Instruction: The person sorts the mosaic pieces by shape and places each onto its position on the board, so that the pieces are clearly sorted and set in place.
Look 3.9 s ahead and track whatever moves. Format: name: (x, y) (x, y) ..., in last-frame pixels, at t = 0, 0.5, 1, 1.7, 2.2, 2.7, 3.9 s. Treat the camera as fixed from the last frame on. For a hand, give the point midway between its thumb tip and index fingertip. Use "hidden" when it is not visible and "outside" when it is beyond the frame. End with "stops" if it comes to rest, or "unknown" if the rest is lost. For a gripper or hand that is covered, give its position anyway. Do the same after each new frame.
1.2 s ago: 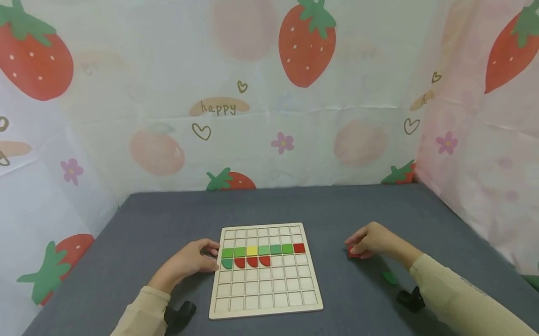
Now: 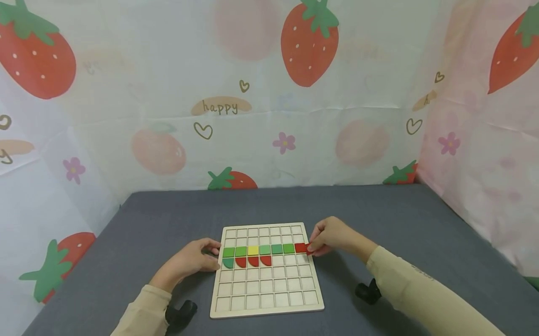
red quarter-circle mosaic piece: (309, 249) (300, 251) (291, 252) (281, 257) stops
right hand: (303, 241) (292, 243) (284, 244) (277, 249) (276, 251) (278, 251) (354, 247)

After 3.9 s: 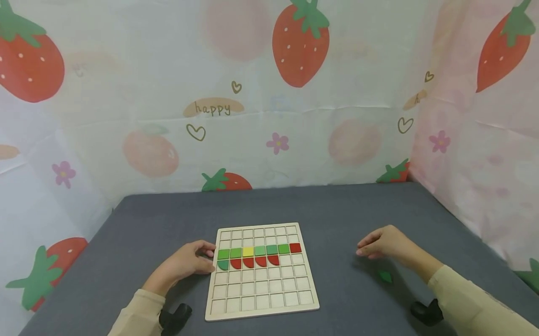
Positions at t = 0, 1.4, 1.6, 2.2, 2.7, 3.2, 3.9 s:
green quarter-circle mosaic piece: (385, 275) (385, 276) (384, 276) (356, 269) (327, 260) (299, 258) hidden
right hand: (348, 246) (374, 268) (373, 267) (347, 259) (320, 251) (295, 247) unknown

